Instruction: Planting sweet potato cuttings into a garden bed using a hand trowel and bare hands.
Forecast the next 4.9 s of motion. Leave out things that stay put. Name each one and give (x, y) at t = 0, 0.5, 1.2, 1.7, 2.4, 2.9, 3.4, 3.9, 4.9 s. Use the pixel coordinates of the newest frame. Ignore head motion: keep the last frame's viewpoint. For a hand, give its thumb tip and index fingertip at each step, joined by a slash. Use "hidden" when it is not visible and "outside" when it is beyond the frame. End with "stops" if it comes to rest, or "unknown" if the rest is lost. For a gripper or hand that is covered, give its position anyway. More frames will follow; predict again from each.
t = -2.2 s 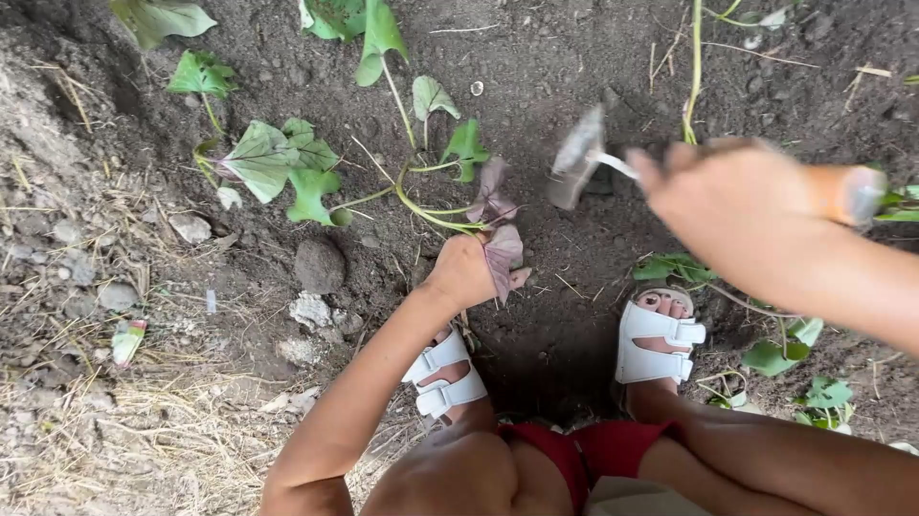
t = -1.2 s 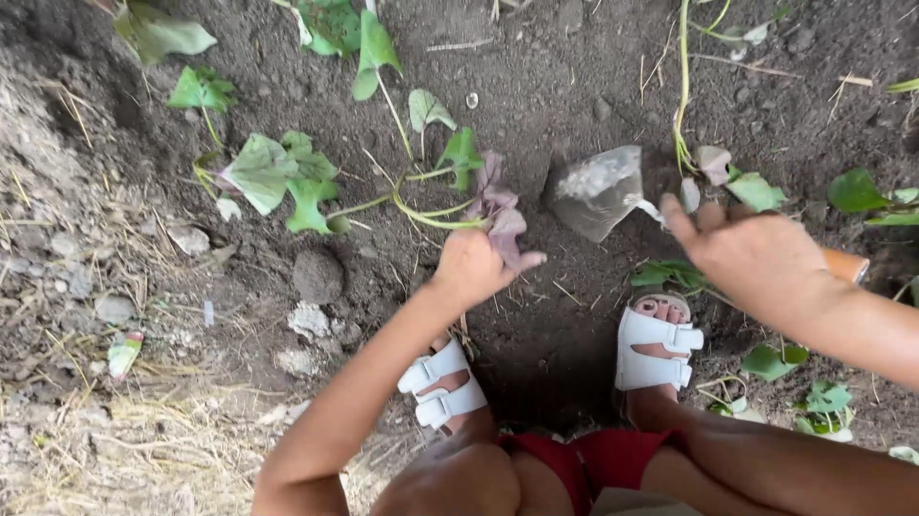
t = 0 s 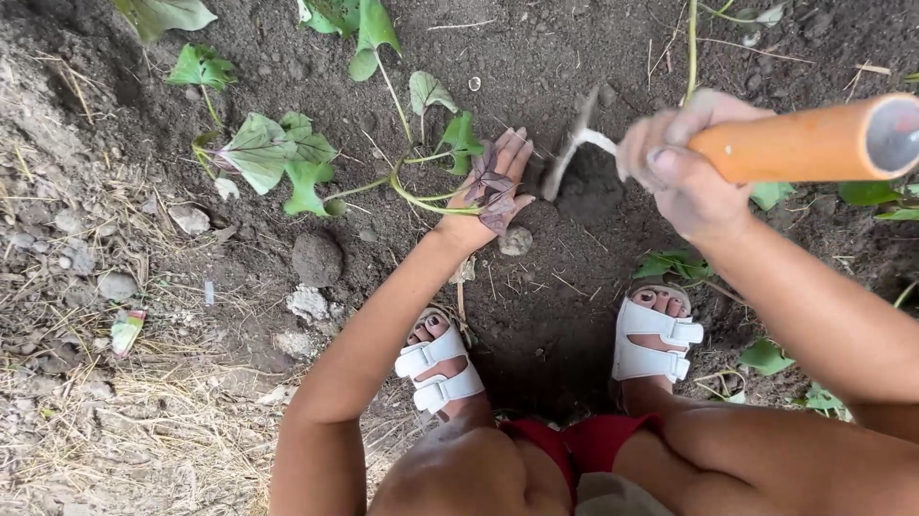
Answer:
hand trowel with orange handle: (682, 155) (698, 196) (685, 210) (666, 175) (645, 198) (737, 168) (685, 266) (700, 202) (619, 187)
left hand: (536, 203)/(532, 142) (534, 200)/(530, 143) (532, 194)/(531, 146) (505, 177)/(527, 147) (472, 160)/(506, 150) (479, 154)/(504, 131) (479, 156)/(503, 132) (475, 156)/(504, 134) (480, 161)/(503, 141)
right hand: (647, 159)/(661, 159) (690, 196)/(699, 204) (666, 212)/(680, 213) (645, 185)/(657, 189) (617, 201)/(632, 208) (730, 161)/(744, 174) (656, 274)/(671, 281) (672, 208)/(687, 210) (589, 194)/(611, 199)

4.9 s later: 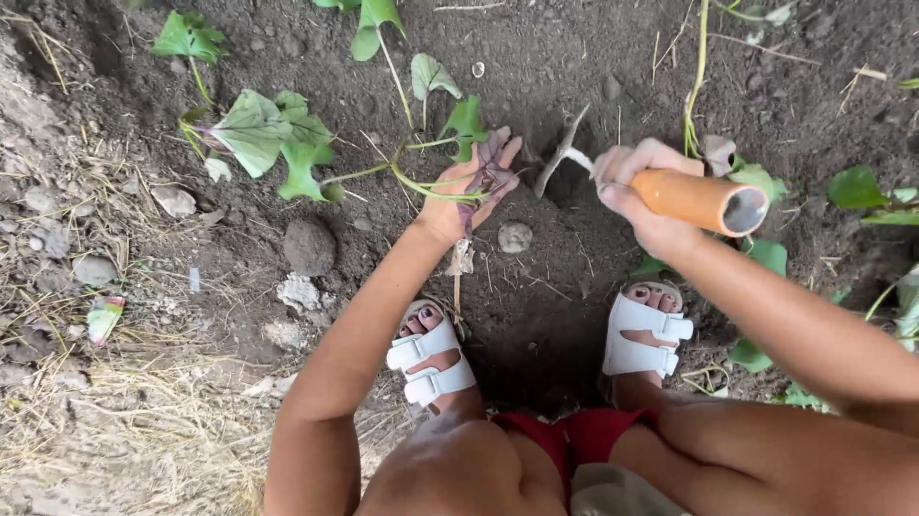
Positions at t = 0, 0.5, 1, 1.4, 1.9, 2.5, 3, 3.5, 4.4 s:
hand trowel with orange handle: (632, 183) (707, 200) (689, 219) (644, 152) (707, 237) (739, 208) (763, 185) (697, 191) (684, 218)
long vine with green and purple leaves: (398, 173) (402, 175) (400, 172) (403, 171) (395, 165) (409, 192) stops
left hand: (484, 153)/(507, 133) (487, 157)/(500, 136) (512, 180)/(518, 161) (506, 175)/(515, 176) (528, 198)/(524, 143) (493, 227)/(453, 204) (544, 213)/(523, 232) (538, 215)/(527, 200) (558, 226)/(546, 198)
right hand: (601, 189)/(623, 195) (675, 199)/(691, 201) (649, 222)/(675, 242) (612, 170)/(638, 174) (687, 252)/(690, 243) (793, 514)/outside (739, 186)/(756, 186) (666, 196)/(680, 193) (649, 219)/(664, 220)

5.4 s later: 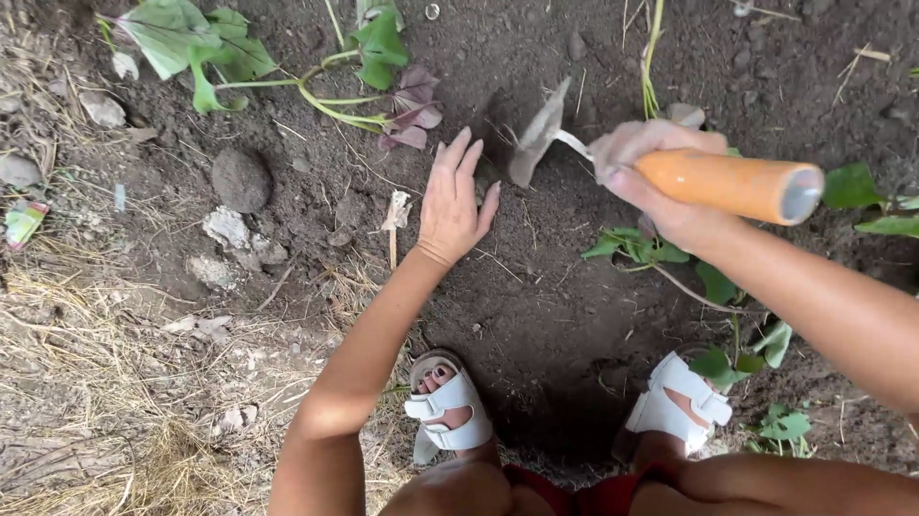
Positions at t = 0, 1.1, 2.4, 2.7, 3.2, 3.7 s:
hand trowel with orange handle: (635, 169) (656, 115) (662, 113) (586, 103) (650, 151) (803, 120)
small cutting with brownish stem: (653, 264) (653, 264) (491, 239) (456, 234) (486, 164) (491, 127)
left hand: (495, 175)/(476, 138) (643, 260)/(657, 253) (512, 255)/(504, 252) (500, 249)/(491, 241) (487, 150)/(500, 147) (500, 140)/(498, 130)
right hand: (604, 167)/(613, 168) (629, 116)/(623, 107) (653, 109)/(648, 93) (562, 98)/(567, 98) (628, 142)/(627, 139) (820, 114)/(809, 129)

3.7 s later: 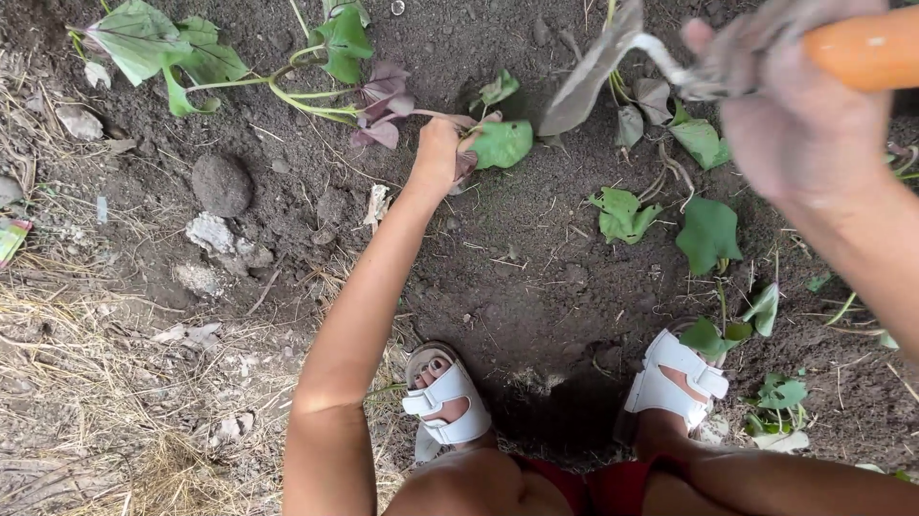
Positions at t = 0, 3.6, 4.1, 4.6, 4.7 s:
hand trowel with orange handle: (747, 72) hidden hidden hidden (462, 27)
small cutting with brownish stem: (471, 126) (507, 128) stops
left hand: (481, 137)/(478, 128) (531, 134)/(510, 117) stops

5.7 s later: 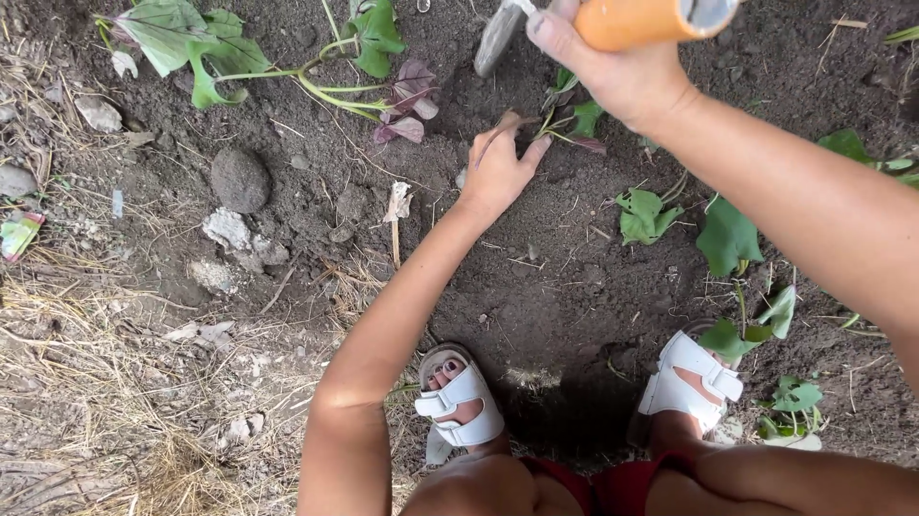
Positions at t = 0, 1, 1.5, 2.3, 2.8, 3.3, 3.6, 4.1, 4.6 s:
hand trowel with orange handle: (567, 20) outside (582, 91) (609, 252) (572, 323) (546, 309) (608, 199) (773, 161) (756, 135)
small cutting with brownish stem: (547, 125) (564, 118) (501, 119) (504, 97) (527, 85) (534, 87) (534, 86) (536, 99) (533, 99)
left hand: (545, 137)/(532, 122) (545, 126)/(560, 83) (535, 108)/(521, 98) (538, 97)/(522, 112) (550, 94)/(498, 81) (551, 94)/(486, 64) (549, 98)/(490, 77) (528, 206)/(501, 99) (521, 183)/(510, 114)
right hand: (534, 19)/(574, 46) outside unknown

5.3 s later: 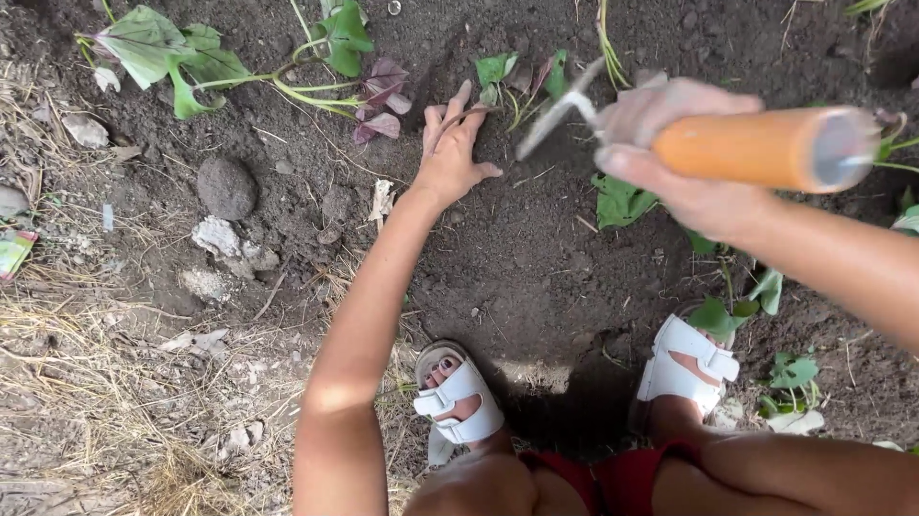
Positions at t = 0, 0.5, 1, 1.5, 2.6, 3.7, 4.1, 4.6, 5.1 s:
hand trowel with orange handle: (649, 143) (766, 38) (746, 62) stops
small cutting with brownish stem: (510, 95) (516, 103) (517, 106) (497, 118) (493, 123) (503, 121) stops
left hand: (504, 181)/(489, 111) (503, 178)/(493, 112) (504, 180)/(480, 107) (492, 165)/(481, 115) (506, 165)/(477, 109) (510, 174)/(435, 116) (511, 178)/(471, 91) (503, 164)/(489, 99) (520, 164)/(482, 91)
right hand: (615, 156)/(646, 161) (729, 85)/(720, 67) (559, 141)/(582, 53) (530, 169)/(570, 140) (520, 158)/(537, 156) (487, 41)/(454, 7) (560, 120)/(491, 85) (524, 161)/(509, 121) (530, 146)/(541, 135)

